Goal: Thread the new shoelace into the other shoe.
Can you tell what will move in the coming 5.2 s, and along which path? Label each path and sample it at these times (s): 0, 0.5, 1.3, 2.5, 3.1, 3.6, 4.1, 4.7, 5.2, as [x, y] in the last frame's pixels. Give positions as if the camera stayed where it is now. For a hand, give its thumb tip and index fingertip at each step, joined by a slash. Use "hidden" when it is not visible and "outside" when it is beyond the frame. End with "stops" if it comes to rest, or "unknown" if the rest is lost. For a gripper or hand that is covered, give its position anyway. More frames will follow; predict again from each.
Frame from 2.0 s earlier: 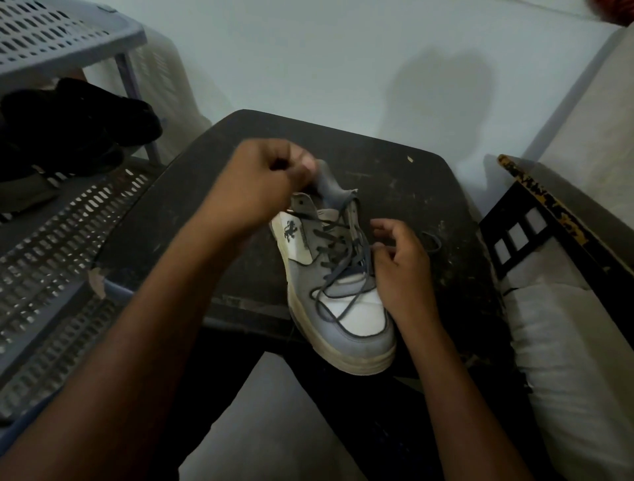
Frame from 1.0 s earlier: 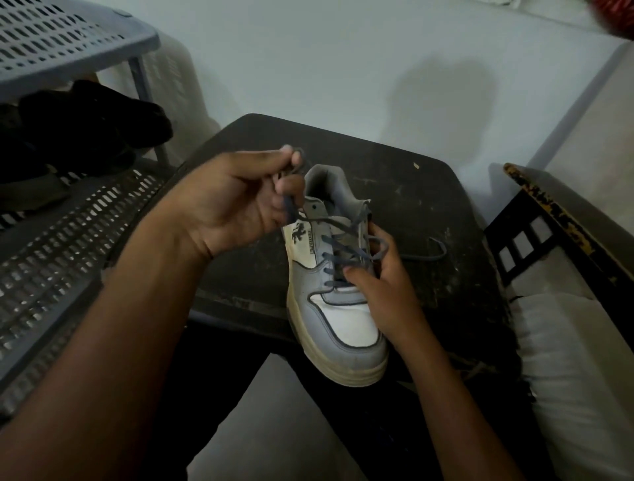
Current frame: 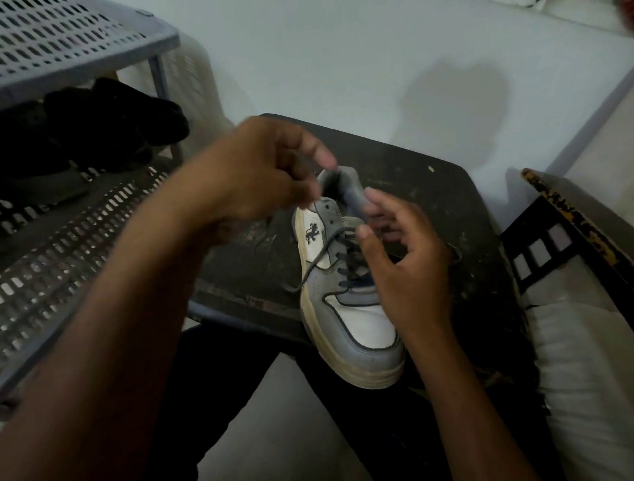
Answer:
dark gray shoelace: [343, 248] [349, 252] [335, 254] [355, 249] [347, 253] [354, 249] [361, 253] [354, 251] [352, 262]
left hand: [314, 197]/[335, 174] [352, 214]/[349, 191] [322, 194]/[320, 204] [343, 193]/[321, 207] [360, 197]/[331, 186] [338, 174]/[324, 181] [387, 130]/[414, 162] [363, 177]/[365, 194] [368, 210]/[374, 218]
right hand: [360, 225]/[366, 194] [363, 206]/[361, 203] [345, 192]/[341, 192] [404, 195]/[403, 196] [345, 225]/[343, 230] [405, 207]/[388, 200] [415, 135]/[404, 126] [409, 185]/[407, 176] [386, 225]/[391, 217]

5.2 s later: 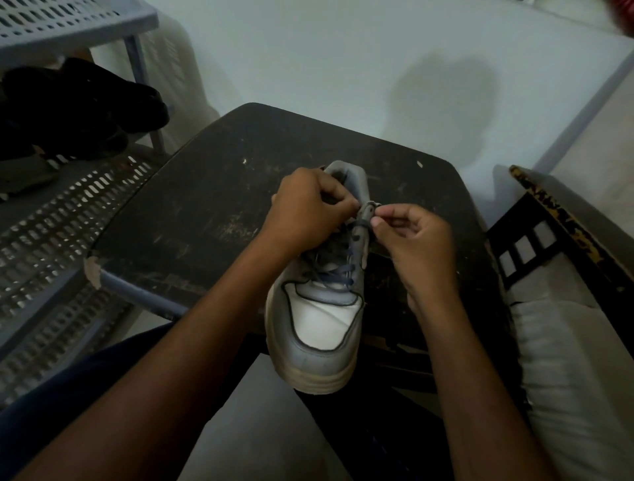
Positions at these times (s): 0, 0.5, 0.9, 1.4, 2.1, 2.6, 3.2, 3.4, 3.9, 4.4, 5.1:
dark gray shoelace: [335, 258] [337, 261] [336, 264] [341, 254] [339, 253] [338, 254] [336, 273] [341, 251] [338, 261] [339, 269] [336, 270]
left hand: [352, 203]/[358, 212] [360, 203]/[362, 210] [359, 212]/[361, 222] [328, 163]/[350, 193] [332, 194]/[345, 191] [326, 159]/[342, 153] [423, 190]/[409, 219] [363, 170]/[351, 203] [314, 237]/[311, 250] [352, 226]/[360, 219] [356, 230]/[360, 233]
right hand: [370, 219]/[375, 211] [369, 220]/[372, 211] [372, 214]/[372, 212] [477, 206]/[475, 206] [440, 222]/[448, 223] [397, 214]/[390, 227] [419, 179]/[408, 165] [527, 143]/[515, 126] [496, 183]/[467, 179] [378, 235]/[377, 232] [364, 223]/[362, 203]

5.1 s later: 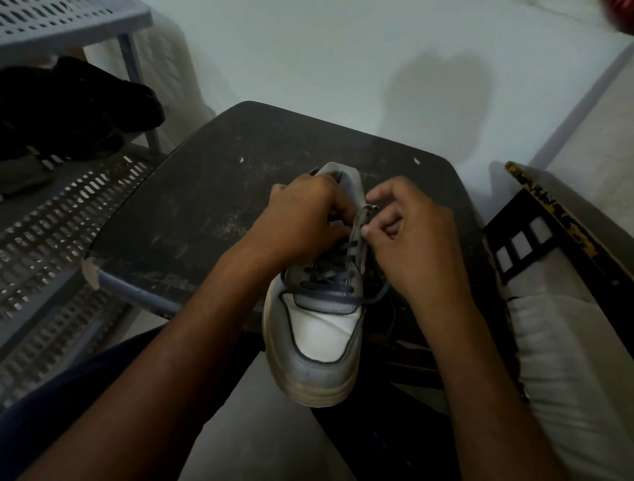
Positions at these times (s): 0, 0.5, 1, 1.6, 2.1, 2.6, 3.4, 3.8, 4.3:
gray and white sneaker: [319, 287] [316, 284] [315, 284] [312, 285] [309, 284] [311, 284] [304, 279] [306, 279] [331, 265]
dark gray shoelace: [335, 268] [329, 255] [332, 255] [326, 254] [323, 254] [324, 253] [316, 241] [338, 230] [340, 239]
left hand: [354, 228]/[358, 230] [228, 107]/[247, 113] [311, 183]/[313, 187] [312, 211]/[308, 212] [319, 190]/[306, 209] [259, 143]/[268, 160] [137, 105]/[134, 121] [352, 267]/[308, 210] [347, 303]/[322, 234]
right hand: [362, 221]/[360, 201] [364, 211]/[359, 210] [348, 197]/[346, 185] [320, 206]/[316, 203] [330, 199]/[326, 185] [355, 185]/[340, 179] [360, 191]/[336, 192] [361, 202]/[335, 197] [363, 219]/[370, 235]

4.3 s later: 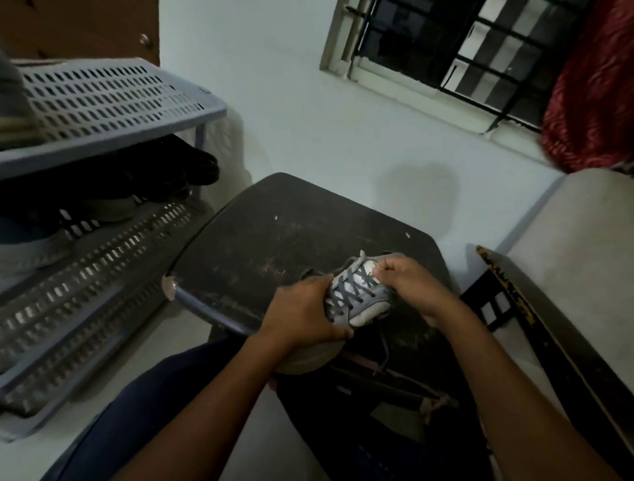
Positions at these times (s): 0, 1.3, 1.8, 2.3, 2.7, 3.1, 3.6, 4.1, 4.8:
gray and white sneaker: [347, 303] [368, 327] [368, 327] [368, 327] [362, 320] [362, 320] [360, 319] [355, 318] [349, 314]
dark gray shoelace: [354, 286] [396, 286] [368, 285] [362, 279] [352, 274] stops
left hand: [355, 331]/[339, 281] [397, 266]/[377, 284] [368, 307]/[373, 320] [338, 294]/[336, 289] [350, 292]/[355, 288] [344, 299]/[350, 283] [344, 298]/[349, 278] [342, 296]/[341, 273] [337, 298]/[337, 270]
right hand: [370, 274]/[375, 285] [406, 262]/[396, 256] [381, 302]/[378, 296] [396, 291]/[393, 280] [380, 287]/[378, 284] [380, 286]/[381, 282] [380, 282]/[381, 278] [370, 293]/[367, 287] [368, 302]/[364, 270]

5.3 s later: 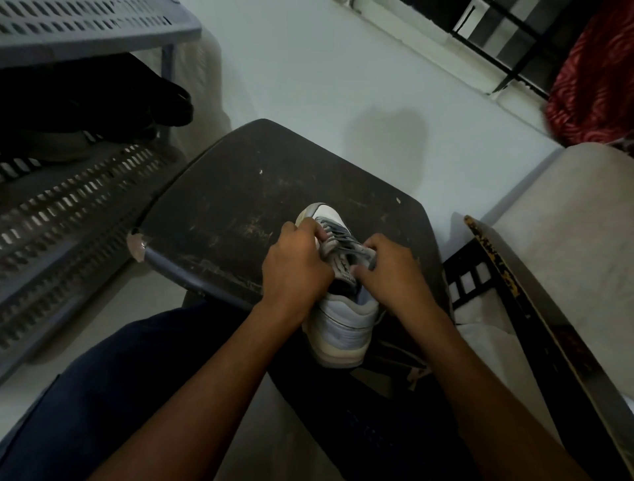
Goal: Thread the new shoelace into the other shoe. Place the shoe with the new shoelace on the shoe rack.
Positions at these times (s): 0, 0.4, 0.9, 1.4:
gray and white sneaker: [339, 286] [338, 286] [331, 283] [123, 50]
dark gray shoelace: [340, 246] [342, 245] [343, 245] outside
left hand: [325, 255]/[325, 234] [329, 253]/[327, 228] [277, 205]/[270, 201] outside
right hand: [354, 270]/[360, 254] [358, 264]/[365, 253] [308, 328]/[344, 297] [140, 93]/[209, 108]

